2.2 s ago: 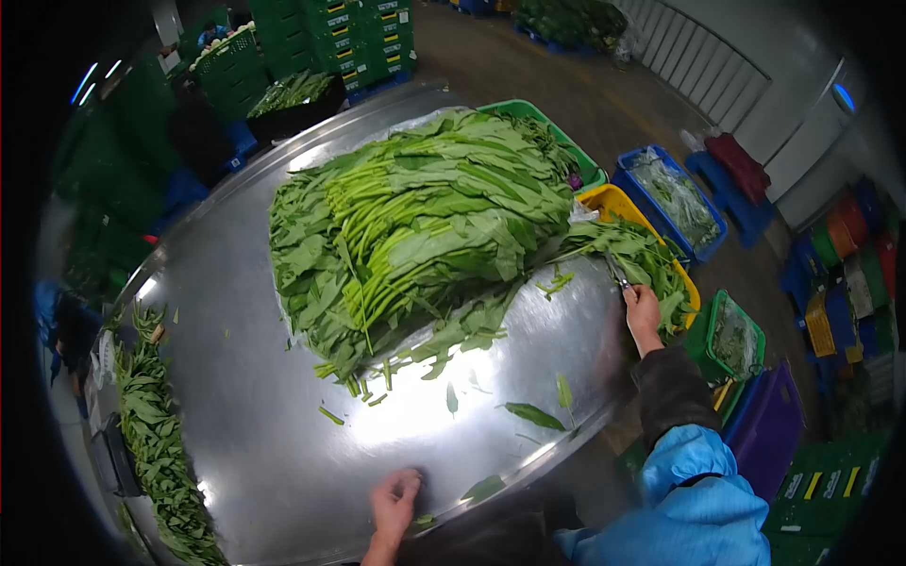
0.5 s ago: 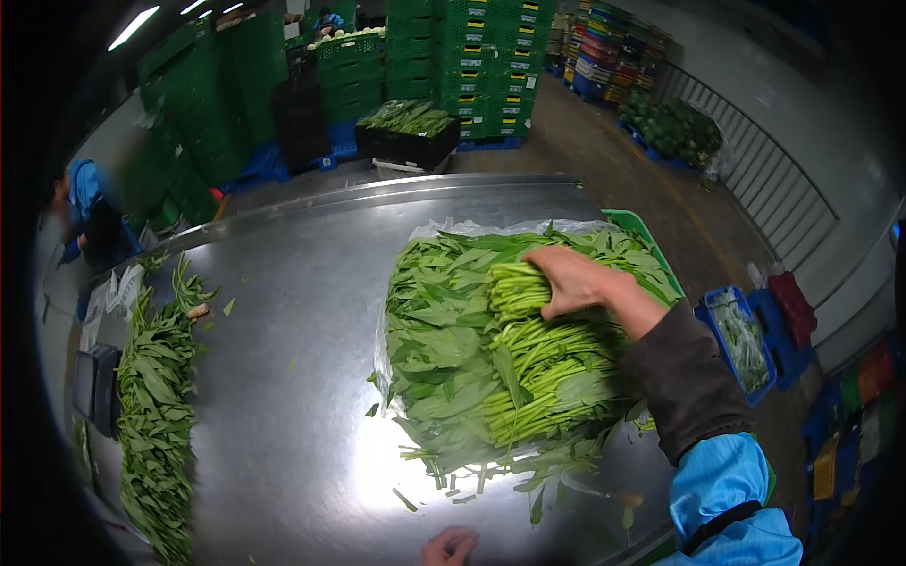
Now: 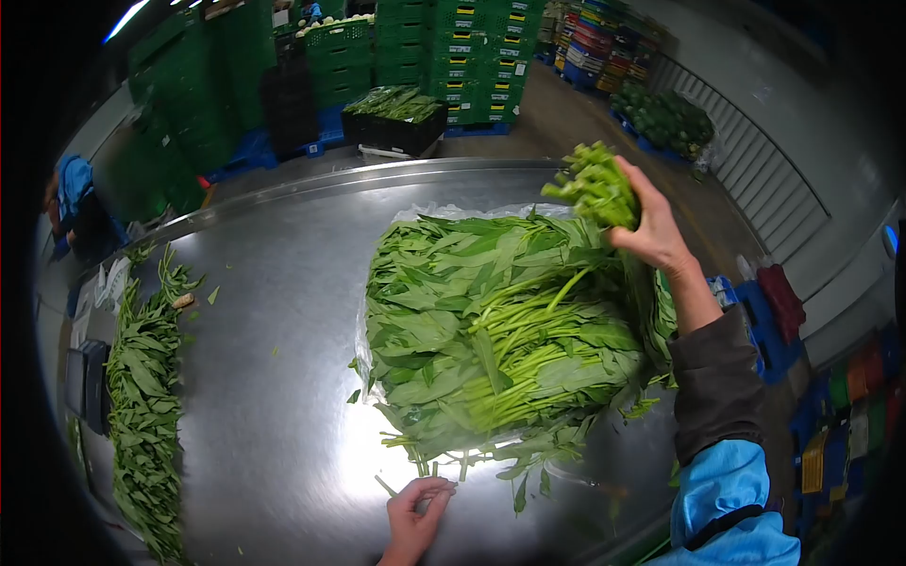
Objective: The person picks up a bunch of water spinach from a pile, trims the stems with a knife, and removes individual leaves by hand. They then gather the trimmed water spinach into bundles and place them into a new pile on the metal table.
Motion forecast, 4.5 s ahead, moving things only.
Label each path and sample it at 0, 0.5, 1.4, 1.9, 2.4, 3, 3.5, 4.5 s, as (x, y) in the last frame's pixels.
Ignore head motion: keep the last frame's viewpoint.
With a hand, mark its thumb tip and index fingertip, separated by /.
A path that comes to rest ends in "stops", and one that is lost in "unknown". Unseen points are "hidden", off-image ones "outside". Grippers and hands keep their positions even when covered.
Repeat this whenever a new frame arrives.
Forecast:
bunch of water spinach: (623, 241) (752, 313) (295, 512) (294, 503) (300, 501) (300, 501) (299, 503) (297, 515)
curved knife with wooden handle: (595, 485) (595, 485) (595, 485) (576, 482) (438, 527) (404, 532) (392, 506) (481, 532)
left hand: (443, 493)/(444, 484) (561, 517)/(537, 457) (368, 547)/(333, 498) (375, 513)/(342, 473) (369, 494)/(328, 434) (380, 523)/(349, 476) (377, 516)/(354, 480) (257, 450)/(257, 434)
right hand: (613, 229)/(612, 162) (793, 315)/(825, 163) (479, 531)/(477, 507) (591, 505)/(593, 489) (435, 558)/(430, 552) (396, 548)/(403, 535) (384, 527)/(398, 521) outside

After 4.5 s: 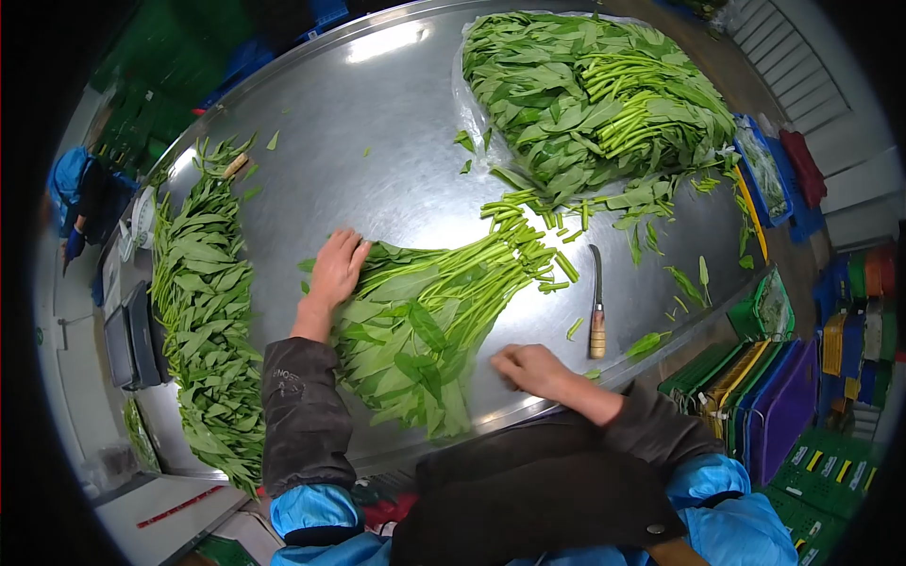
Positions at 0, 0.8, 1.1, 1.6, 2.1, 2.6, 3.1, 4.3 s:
bunch of water spinach: (418, 323) (429, 295) (430, 302) (442, 320) (446, 327) (446, 338) (471, 343) (456, 351)
left hand: (368, 248)/(360, 238) (418, 374)/(370, 323) (404, 361)/(372, 315) (362, 363)/(369, 324) (363, 382)/(363, 339) (396, 401)/(372, 363) (398, 400)/(377, 356) (383, 417)/(360, 381)
right hand: (492, 362)/(502, 370) (424, 332)/(415, 340) (501, 381)/(494, 386) (560, 342)/(552, 347) (552, 286)/(538, 288) (547, 307)/(534, 294) (525, 321)/(507, 312) (560, 248)/(543, 218)

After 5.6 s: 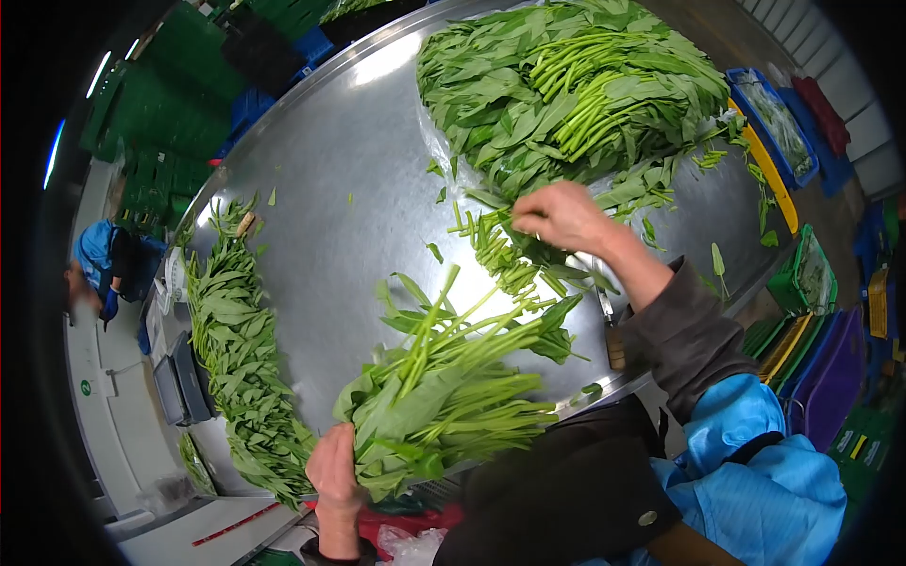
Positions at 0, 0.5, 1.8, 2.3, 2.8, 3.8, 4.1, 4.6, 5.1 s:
bunch of water spinach: (432, 396) (427, 401) (421, 392) (413, 392) (412, 396) (401, 399) (407, 398) (439, 381) (390, 406)
left hand: (360, 453)/(345, 425) (363, 452)/(340, 424) (363, 449)/(328, 425) (361, 444)/(332, 423) (364, 447)/(337, 423) (359, 450)/(325, 427) (361, 449)/(330, 425) (380, 448)/(351, 420) (345, 466)/(323, 442)
right hand: (520, 226)/(518, 219) (456, 361)/(432, 335) (448, 361)/(441, 351) (458, 368)/(446, 352) (469, 378)/(463, 369) (458, 413)/(413, 350) (444, 349)/(432, 347) (608, 223)/(628, 234) (565, 255)/(554, 218)

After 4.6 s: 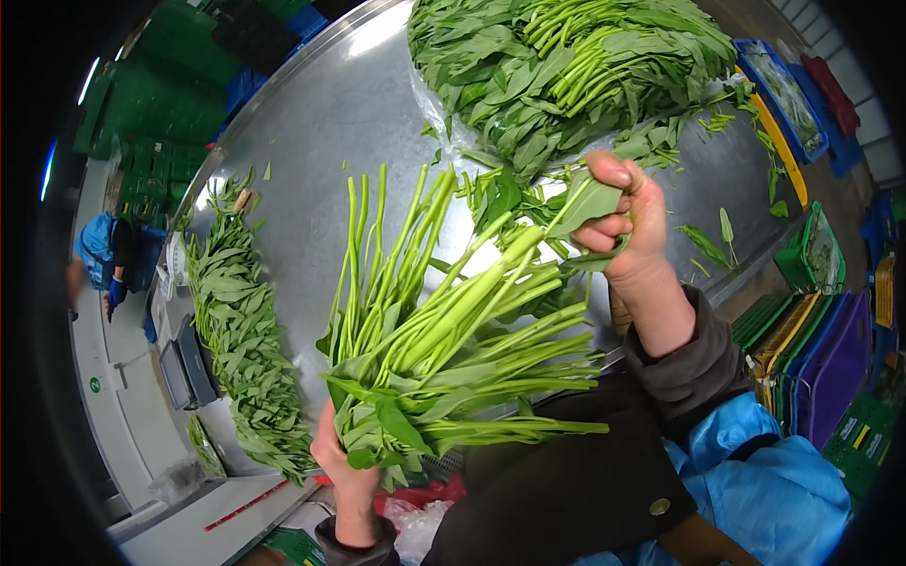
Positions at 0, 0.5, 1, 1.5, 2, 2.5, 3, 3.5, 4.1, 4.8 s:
bunch of water spinach: (432, 347) (383, 375) (380, 386) (384, 376) (378, 373) (382, 364) (386, 370) (386, 368) (391, 373) (386, 379)
left hand: (371, 418)/(341, 390) (338, 439)/(316, 415) (330, 448)/(313, 425) (351, 441)/(327, 418) (349, 443)/(326, 425) (358, 435)/(325, 412) (355, 434)/(330, 415) (366, 428)/(327, 406) (357, 438)/(333, 417) (362, 446)/(337, 425)
right hand: (607, 172)/(628, 183) (563, 212)/(550, 172) (454, 268)/(455, 282) (445, 408)/(430, 393) (527, 223)/(537, 248) (437, 351)/(431, 336) (520, 238)/(514, 249) (444, 353)/(445, 338) (537, 230)/(542, 252) (516, 259)/(486, 266)

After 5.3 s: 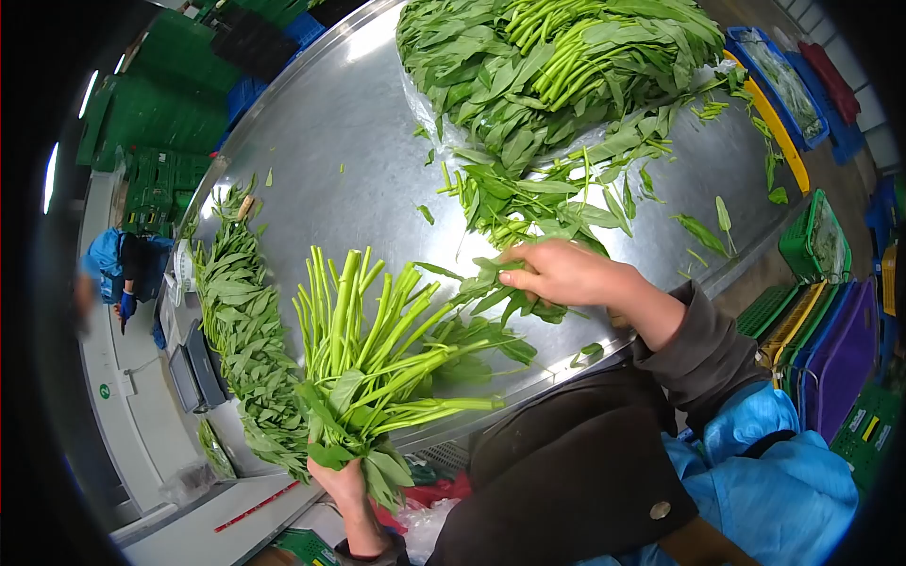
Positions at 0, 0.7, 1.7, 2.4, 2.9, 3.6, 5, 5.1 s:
bunch of water spinach: (375, 375) (400, 374) (369, 391) (368, 377) (352, 394) (332, 422) (374, 409) (372, 407)
left hand: (358, 444)/(335, 428) (374, 439)/(353, 415) (348, 456)/(328, 435) (333, 434)/(316, 412) (340, 457)/(318, 436) (360, 486)/(325, 457) (373, 472)/(343, 446) (371, 470)/(342, 444)
right hand: (505, 288)/(508, 271) (448, 297)/(440, 299) (425, 366)/(400, 329) (595, 199)/(562, 228) (403, 356)/(389, 347) (361, 384)/(350, 355) (409, 349)/(411, 363) (408, 343)/(410, 357)

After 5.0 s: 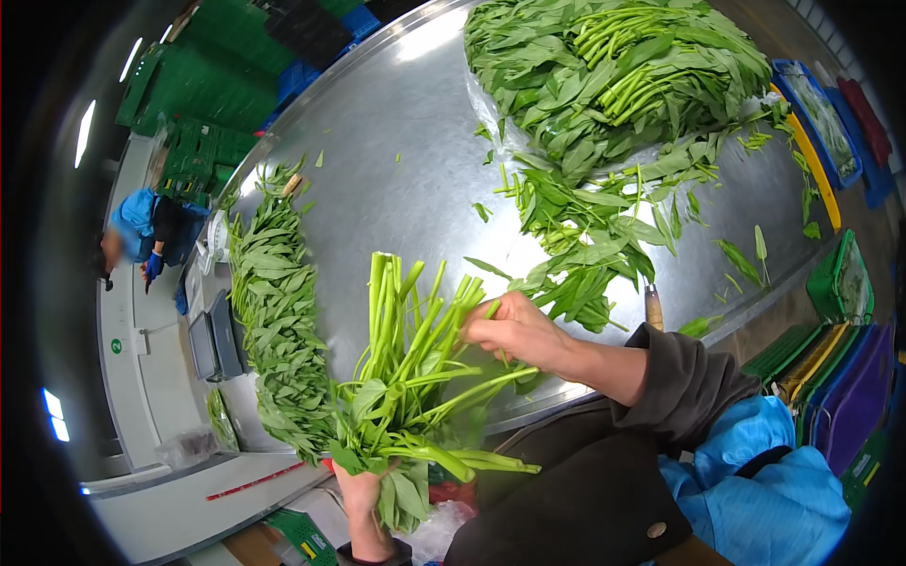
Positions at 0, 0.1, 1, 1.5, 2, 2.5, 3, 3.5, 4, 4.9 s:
bunch of water spinach: (408, 396) (405, 394) (327, 413) (341, 428) (360, 419) (339, 430) (342, 436) (344, 439) (354, 427) (403, 326)
left hand: (398, 459)/(369, 430) (395, 457)/(369, 428) (350, 477)/(350, 461) (359, 494)/(356, 475) (374, 485)/(373, 464) (353, 493)/(349, 466) (355, 507)/(353, 486) (346, 510)/(353, 491) (367, 498)/(361, 475) (363, 370)/(343, 337)
right hand: (465, 334)/(463, 349) (464, 329)/(461, 344) (507, 349)/(488, 329) (414, 334)/(420, 328) (437, 327)/(445, 340) (501, 374)/(497, 367) (431, 365)/(415, 357) (427, 306)/(429, 277) (400, 312)/(417, 326) (508, 295)/(494, 274)

